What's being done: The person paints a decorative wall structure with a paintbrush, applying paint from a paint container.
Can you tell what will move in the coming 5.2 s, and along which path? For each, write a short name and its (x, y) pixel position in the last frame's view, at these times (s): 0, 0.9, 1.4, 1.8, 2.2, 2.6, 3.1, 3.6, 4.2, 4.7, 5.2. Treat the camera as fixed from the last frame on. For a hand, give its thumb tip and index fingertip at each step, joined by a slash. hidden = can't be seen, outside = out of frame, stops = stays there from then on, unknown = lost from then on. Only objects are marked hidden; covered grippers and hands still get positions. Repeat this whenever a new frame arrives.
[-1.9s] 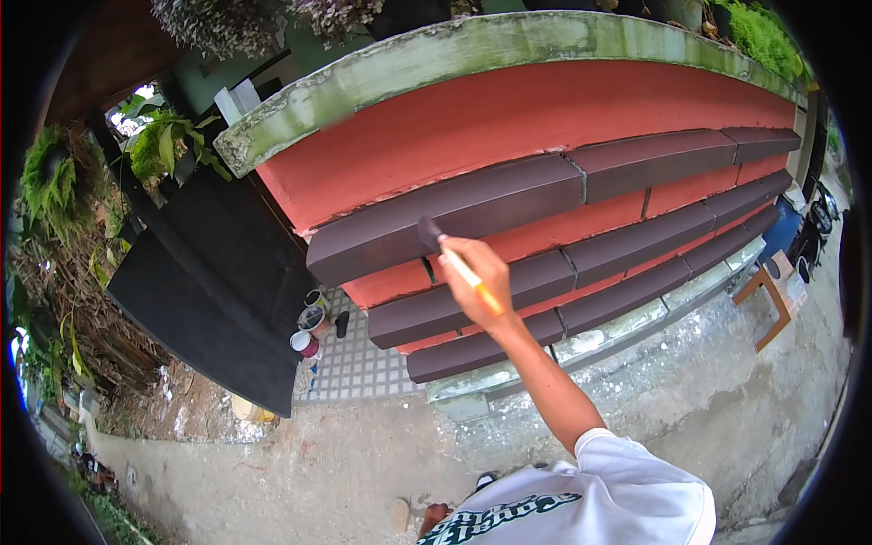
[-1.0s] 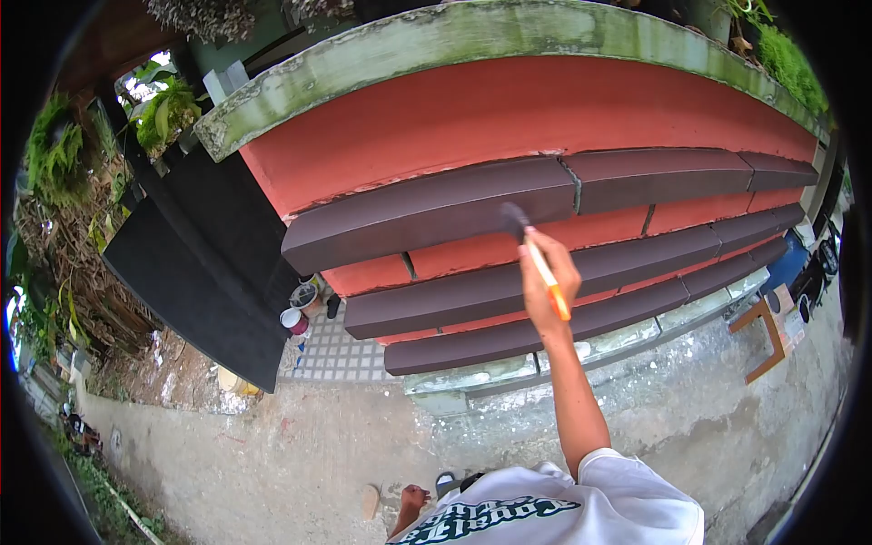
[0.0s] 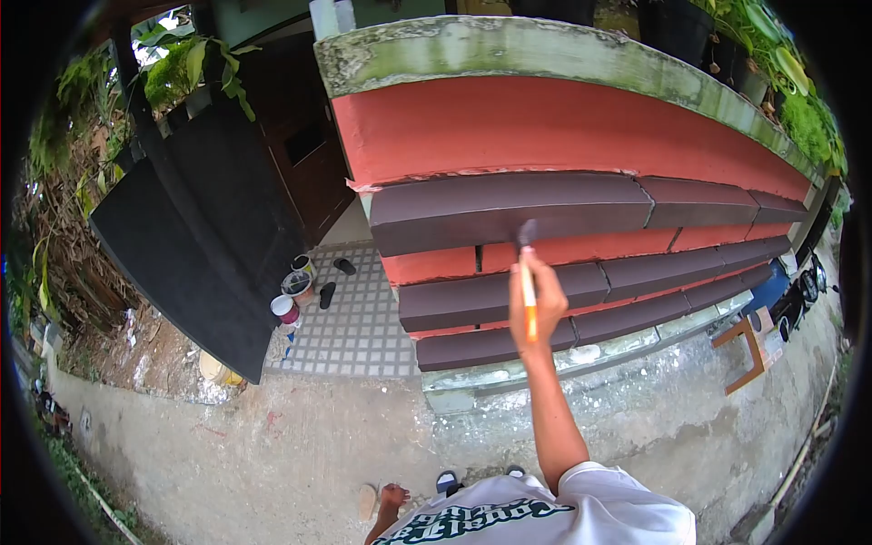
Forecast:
paintbrush with white and orange handle: (529, 279) (395, 301) (372, 303) (419, 301) (460, 286) (366, 294) (417, 278) (474, 266) (435, 278) (619, 256) (637, 259)
left hand: (401, 486)/(404, 486) (374, 488)/(380, 489) (376, 486)/(379, 485) (370, 488)/(376, 491) (369, 488)/(371, 488) (372, 487)/(377, 489) (369, 484)/(372, 486) (375, 485)/(378, 487) (393, 489)/(394, 487) (420, 485)/(425, 486) (456, 478)/(458, 480)
right hand: (520, 268)/(527, 254) (386, 291)/(385, 275) (365, 294)/(363, 277) (412, 288)/(417, 273) (449, 265)/(457, 248) (355, 280)/(355, 262) (413, 261)/(417, 244) (463, 255)/(466, 235) (423, 270)/(424, 252) (616, 243)/(617, 228) (629, 247)/(627, 233)

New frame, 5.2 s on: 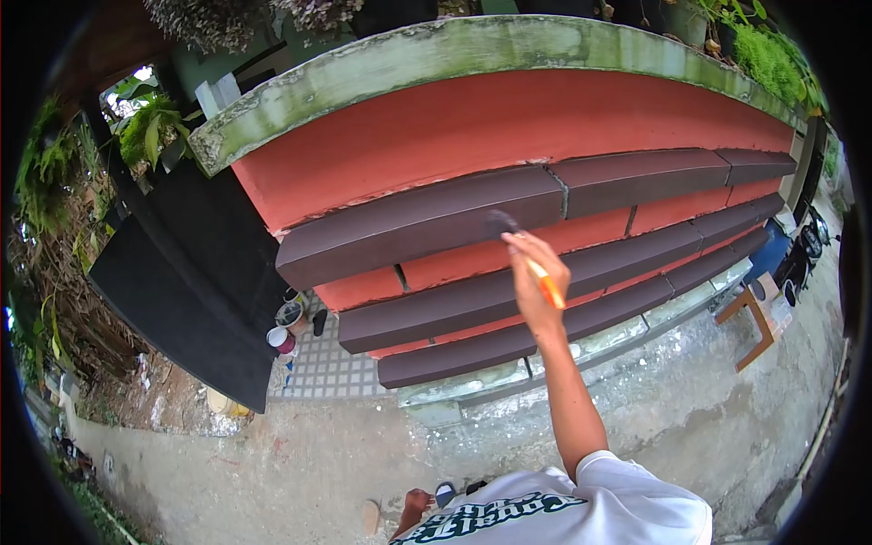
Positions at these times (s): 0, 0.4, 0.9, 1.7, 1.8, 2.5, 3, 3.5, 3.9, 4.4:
paintbrush with white and orange handle: (529, 260) (503, 280) (564, 265) (505, 266) (467, 282) (404, 289) (447, 283) (304, 316) (362, 298) (335, 302)
left hand: (429, 490)/(432, 492) (433, 490)/(435, 489) (431, 501)/(435, 502) (423, 500)/(430, 500) (422, 501)/(427, 501) (379, 492)/(390, 506) (370, 496)/(380, 509) (363, 496)/(375, 509) (359, 490)/(370, 504) (361, 503)/(367, 511)
right hand: (516, 249)/(511, 234) (484, 267)/(478, 253) (555, 251)/(552, 234) (494, 255)/(485, 240) (457, 272)/(446, 260) (393, 276)/(385, 267) (441, 268)/(432, 255) (298, 314)/(287, 306) (357, 285)/(347, 274) (325, 291)/(317, 283)

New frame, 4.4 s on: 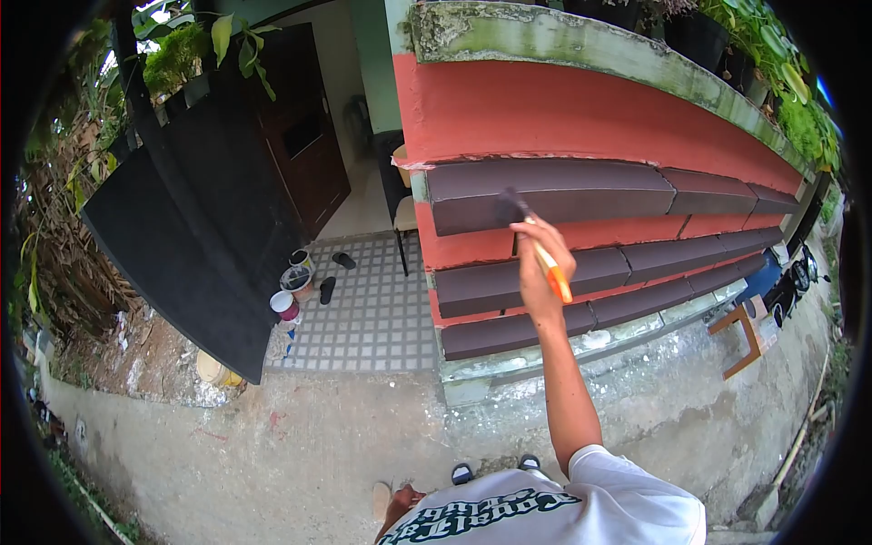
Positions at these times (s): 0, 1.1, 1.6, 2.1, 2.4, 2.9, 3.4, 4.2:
paintbrush with white and orange handle: (540, 247) (506, 268) (631, 253) (609, 243) (683, 236) (649, 248) (644, 253) (603, 250)
left hand: (418, 486)/(420, 495) (405, 484)/(416, 492) (417, 474)/(426, 481) (446, 477)/(450, 483) (459, 465)/(464, 471) (489, 463)/(493, 468) (506, 488)/(499, 486) (461, 483)/(466, 485)
right hand: (525, 235)/(518, 225) (494, 261)/(486, 254) (627, 242)/(623, 232) (597, 234)/(593, 225) (679, 227)/(676, 219) (641, 242)/(639, 234) (637, 247)/(636, 240) (591, 244)/(591, 235)

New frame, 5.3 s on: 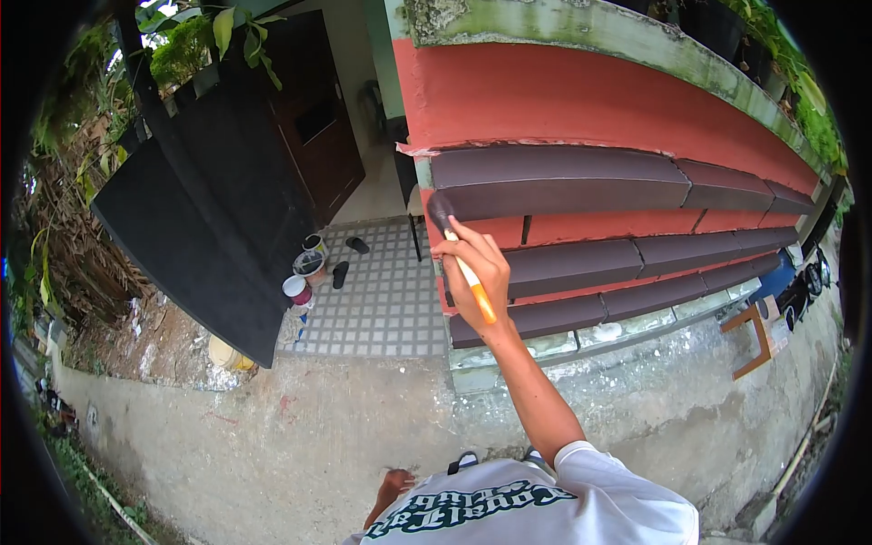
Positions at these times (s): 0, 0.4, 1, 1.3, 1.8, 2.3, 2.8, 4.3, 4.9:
paintbrush with white and orange handle: (461, 259) (590, 243) (517, 247) (558, 245) (538, 256) (520, 262) (677, 234) (621, 257) (692, 229)
left hand: (409, 470)/(414, 471) (411, 468)/(413, 469) (411, 486)/(409, 478) (412, 487)/(409, 477) (410, 489)/(408, 483) (421, 484)/(416, 478) (433, 489)/(429, 484) (493, 467)/(496, 467) (452, 460)/(456, 463)
right hand: (450, 256)/(445, 248) (583, 229)/(575, 220) (503, 239)/(494, 234) (552, 233)/(546, 223) (524, 248)/(518, 241) (506, 253)/(501, 246) (666, 221)/(664, 215) (614, 257)/(612, 250) (686, 217)/(684, 210)

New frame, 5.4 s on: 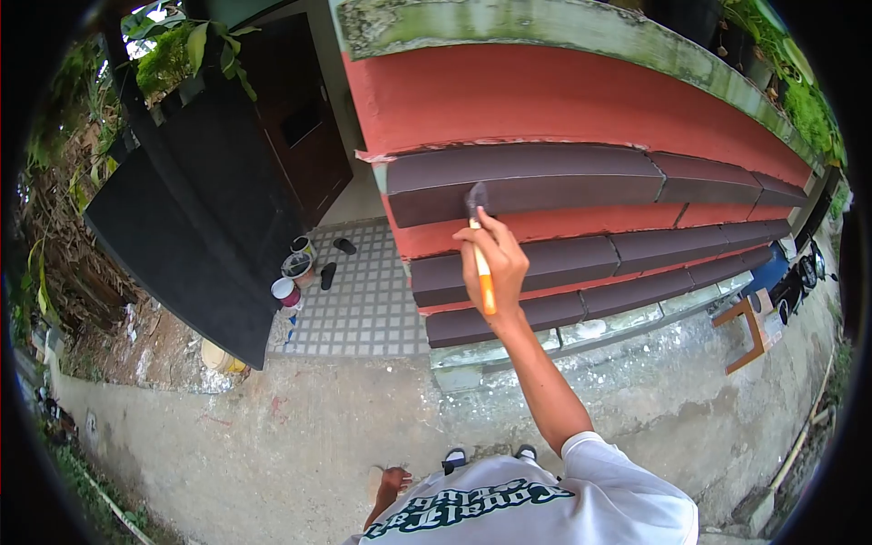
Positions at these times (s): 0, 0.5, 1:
paintbrush with white and orange handle: (481, 251) (501, 243) (403, 269)
left hand: (403, 468)/(409, 470) (384, 473)/(389, 475) (387, 482)/(385, 476)
right hand: (467, 242)/(464, 234) (487, 233)/(479, 227) (389, 265)/(382, 261)

